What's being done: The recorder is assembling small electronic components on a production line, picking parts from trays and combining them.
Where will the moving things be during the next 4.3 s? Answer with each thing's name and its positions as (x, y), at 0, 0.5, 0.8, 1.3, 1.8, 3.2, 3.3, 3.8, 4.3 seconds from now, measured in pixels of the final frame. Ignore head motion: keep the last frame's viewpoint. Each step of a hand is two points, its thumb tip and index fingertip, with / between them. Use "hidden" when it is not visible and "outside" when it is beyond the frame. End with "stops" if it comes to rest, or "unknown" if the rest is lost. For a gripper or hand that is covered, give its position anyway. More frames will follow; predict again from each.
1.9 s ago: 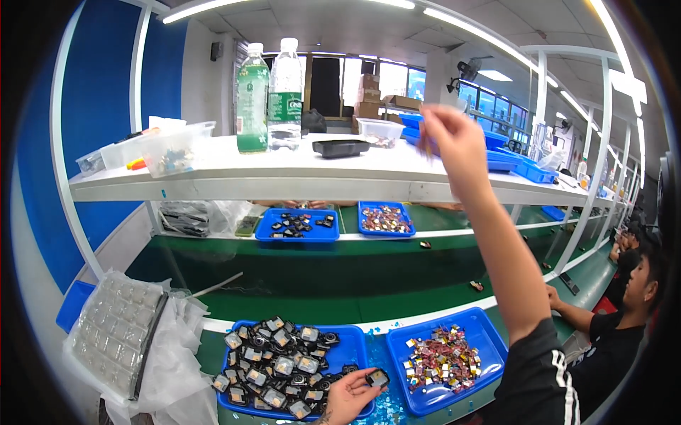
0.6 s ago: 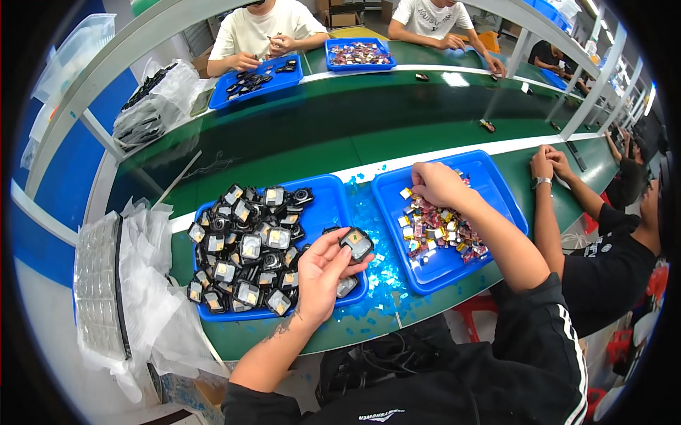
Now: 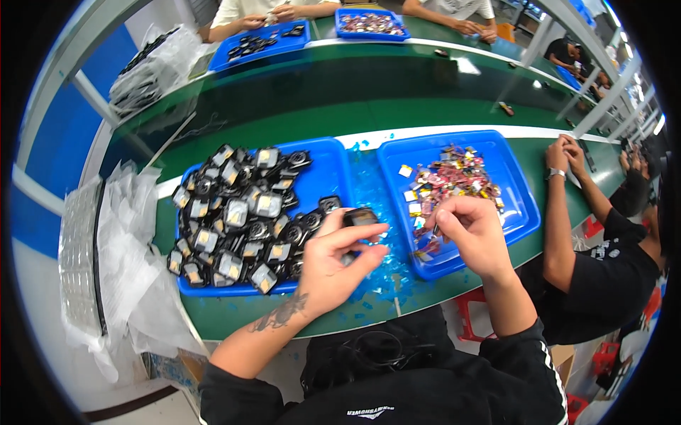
black watch case: (361, 219) (369, 239) (379, 240) (373, 227) (381, 228) (384, 230) (386, 237) (390, 248) (388, 246)
red circuit board with battery: (428, 242) (393, 259) (392, 269) (381, 245) (383, 253) (408, 250) (395, 265) (397, 272) (395, 254)
left hand: (381, 253)/(384, 228) (389, 260)/(394, 251) (389, 261)/(399, 256) (373, 248)/(370, 205) (375, 252)/(380, 212) (383, 263)/(392, 230) (383, 264)/(393, 237) (388, 271)/(395, 257) (392, 271)/(395, 252)
right hand: (435, 214)/(429, 223) (396, 247)/(389, 243) (406, 254)/(399, 248) (391, 242)/(393, 235) (392, 244)/(393, 237) (404, 254)/(410, 244) (399, 270)/(400, 252) (412, 274)/(415, 264) (399, 267)/(405, 252)

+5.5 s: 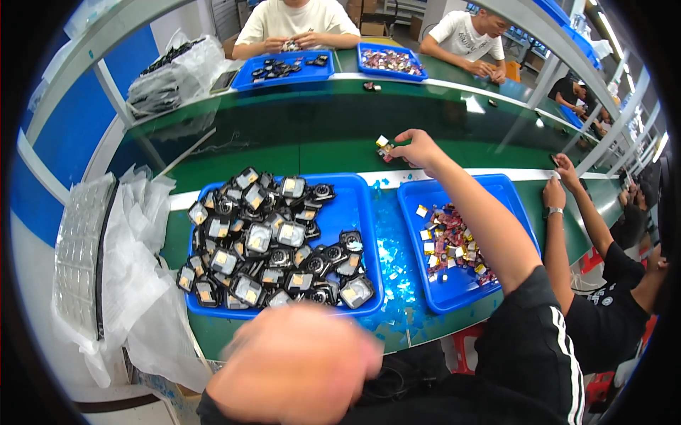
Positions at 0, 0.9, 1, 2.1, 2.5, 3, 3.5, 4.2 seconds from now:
black watch case: (387, 153) (441, 158) stops
red circuit board with battery: (385, 149) (440, 156) stops
black watch case: hidden (312, 206) (315, 210) (378, 248) (370, 250) (401, 265) (394, 262) (400, 256)
red circuit board with battery: hidden hidden hidden (484, 203) (495, 212) (436, 286) (426, 279) (412, 284)
left hand: (362, 360)/(369, 346) (58, 238)/(74, 147) (74, 204)/(101, 127) (379, 250)/(379, 234) (371, 250)/(372, 229) (425, 304)/(427, 282) (393, 269)/(406, 247) (390, 260)/(397, 241)
right hand: (397, 157)/(404, 145) (317, 207)/(321, 198) (324, 213)/(327, 207) (488, 206)/(487, 199) (507, 202)/(508, 204) (441, 272)/(442, 275) (436, 270)/(438, 259) (420, 280)/(419, 265)

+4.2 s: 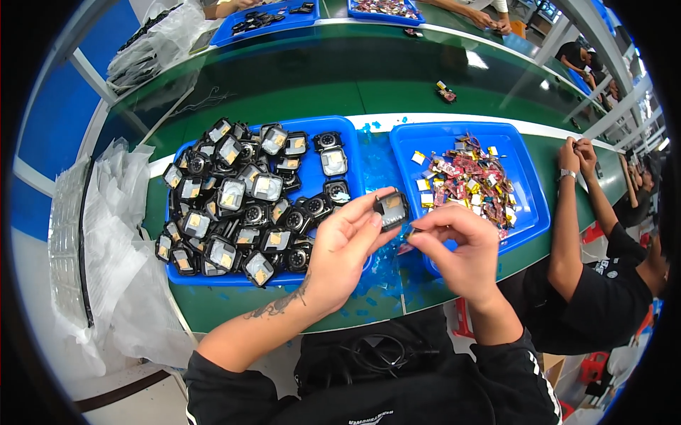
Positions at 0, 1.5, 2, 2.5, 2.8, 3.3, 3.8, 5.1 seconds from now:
black watch case: (392, 209) (409, 227) (409, 224) (406, 216) (403, 220) (404, 234) (407, 239) (408, 225)
red circuit board with battery: (408, 243) (405, 259) (398, 257) (422, 244) (417, 242) (416, 255) (415, 253) (411, 242)
left hand: (379, 214)/(388, 191) (396, 246)/(402, 212) (391, 234)/(402, 206) (400, 252)/(423, 223) (398, 251)/(414, 221) (399, 256)/(409, 238) (408, 261)/(414, 248) (402, 255)/(415, 223)
right hand: (416, 238)/(415, 221) (411, 243)/(416, 241) (400, 241)/(431, 224) (433, 238)/(434, 226) (438, 242)/(432, 228) (438, 245)/(441, 218) (429, 254)/(429, 215) (412, 243)/(441, 179)

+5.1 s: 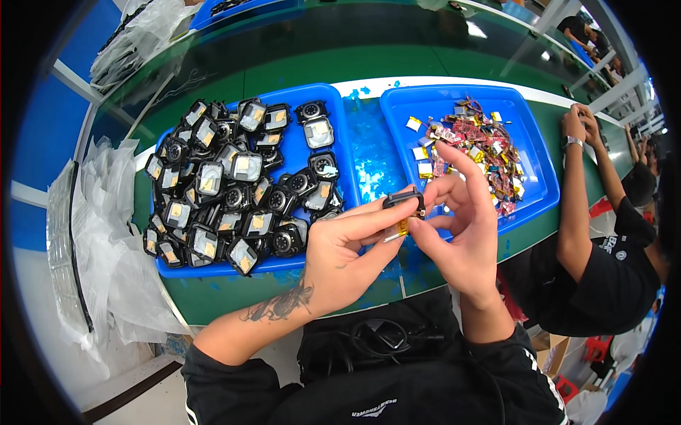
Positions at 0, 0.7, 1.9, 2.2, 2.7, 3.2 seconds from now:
black watch case: (404, 202) (400, 216) (392, 211) (397, 209) (406, 213) (404, 213)
red circuit board with battery: (409, 221) (398, 224) (397, 237) (399, 233) (403, 222) (400, 217)
left hand: (398, 236)/(412, 200) (388, 222)/(402, 195) (388, 213)/(402, 195) (387, 216)/(403, 199) (391, 220)/(406, 197) (387, 212)/(402, 191)
right hand: (410, 222)/(440, 148) (410, 231)/(439, 168) (415, 236)/(402, 224) (410, 240)/(406, 222) (416, 234)/(421, 209) (413, 225)/(416, 194)

